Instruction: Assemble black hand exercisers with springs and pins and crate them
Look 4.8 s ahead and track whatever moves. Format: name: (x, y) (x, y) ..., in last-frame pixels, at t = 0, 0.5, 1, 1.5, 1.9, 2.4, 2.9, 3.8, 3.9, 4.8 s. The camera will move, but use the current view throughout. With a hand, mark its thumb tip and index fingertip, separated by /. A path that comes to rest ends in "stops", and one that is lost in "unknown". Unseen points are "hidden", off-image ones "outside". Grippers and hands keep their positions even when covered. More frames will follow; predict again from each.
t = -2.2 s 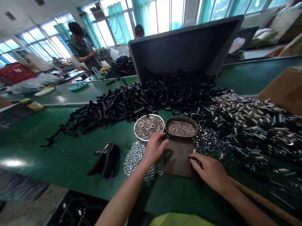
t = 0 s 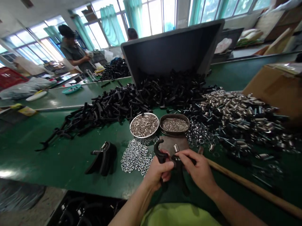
wooden-handled hammer: (242, 181) (242, 181) (242, 181) (242, 181) hidden hidden hidden (235, 174) (240, 176) (204, 164)
black exerciser handle with spring: (180, 173) (181, 176) (179, 174) (178, 174) (176, 162) stops
black hooked exerciser handle: (161, 157) (167, 162) (168, 166) (168, 166) (164, 163) (164, 163) (164, 163) (166, 157) stops
left hand: (173, 163)/(167, 155) (182, 166)/(176, 159) (180, 172)/(167, 145) (179, 172)/(170, 149) (155, 138)/(155, 135) (144, 127)/(143, 128) (150, 136)/(150, 140) (169, 152)/(169, 153) (170, 153)/(170, 153) (167, 159)/(169, 152)
right hand: (179, 154)/(175, 156) (179, 159)/(175, 160) (172, 158)/(171, 162) (170, 157)/(172, 159) (164, 139)/(166, 141) (151, 126)/(150, 126) (168, 138)/(167, 140) (216, 170)/(218, 168) (219, 169)/(220, 167) (186, 152)/(181, 148)

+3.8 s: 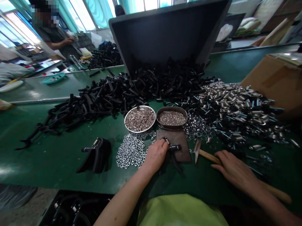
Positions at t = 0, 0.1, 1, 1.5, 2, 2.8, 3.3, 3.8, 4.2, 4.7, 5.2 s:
wooden-handled hammer: (235, 168) (240, 170) (210, 163) (224, 176) (233, 168) (233, 168) (233, 168) hidden hidden hidden hidden
black exerciser handle with spring: (174, 157) (174, 157) (174, 158) (173, 158) (161, 151) (163, 151) (163, 151) (163, 151) (163, 151) (164, 153) (165, 153)
black hooked exerciser handle: (163, 151) (163, 151) (162, 152) (161, 151) (173, 156) (175, 158) stops
left hand: (167, 147)/(167, 148) (168, 148)/(167, 148) (165, 154)/(167, 146) (163, 153)/(164, 144) (174, 160)/(173, 152) (175, 123)/(173, 121) (172, 119)/(173, 119) (164, 130)/(163, 128) (161, 146)/(158, 146) (170, 148)/(170, 148) (170, 148)/(170, 148)
right hand: (213, 163)/(215, 160) (216, 162)/(217, 160) (185, 146)/(179, 142) (201, 161)/(196, 150) (192, 131)/(190, 130) (176, 120)/(177, 120) (178, 116)/(175, 116) (176, 135)/(175, 135) (173, 137)/(173, 139) (173, 138)/(172, 139) (193, 146)/(189, 141)

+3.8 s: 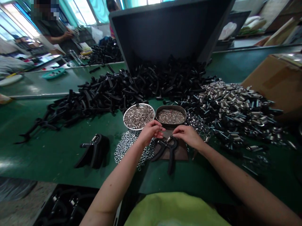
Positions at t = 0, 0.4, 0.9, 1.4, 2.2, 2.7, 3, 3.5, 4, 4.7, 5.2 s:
wooden-handled hammer: hidden hidden hidden hidden (209, 162) (211, 158) (214, 161) (216, 168) (212, 171) (209, 157) hidden
black exerciser handle with spring: (161, 149) (161, 149) (162, 151) (163, 151) (163, 154) (163, 154) (163, 154) (163, 155) (163, 151) (162, 148) (85, 149)
black hooked exerciser handle: (172, 156) (172, 156) (172, 156) (172, 156) (175, 157) (175, 157) (176, 157) (176, 158) (175, 159) (172, 156) (95, 151)
left hand: (162, 128)/(161, 126) (159, 144)/(156, 143) (167, 146)/(167, 146) (168, 146)/(168, 147) (168, 146)/(168, 146) (169, 146)/(169, 146) (169, 146)/(170, 146) (169, 147)/(168, 145) (164, 156)/(163, 154) (161, 152)/(159, 151) (84, 148)/(83, 147)
right hand: (174, 134)/(173, 134) (172, 136)/(171, 137) (171, 137)/(170, 137) (190, 145)/(187, 140) (191, 144)/(183, 136) (192, 142)/(185, 135) (196, 144)/(189, 136) (198, 150)/(190, 142) (193, 158)/(182, 147) (192, 146)/(185, 136) unknown

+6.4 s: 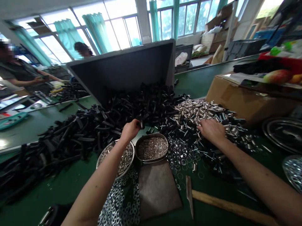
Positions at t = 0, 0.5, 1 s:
black hooked exerciser handle: (139, 125) (121, 172) (108, 218)
steel spring with adjusting screw: (200, 126) (201, 126) (193, 153)
left hand: (139, 128)/(139, 124) (123, 175)/(117, 179) (115, 213)/(115, 210)
right hand: (199, 125)/(202, 126) (199, 125)/(201, 124) (193, 149)/(193, 147)

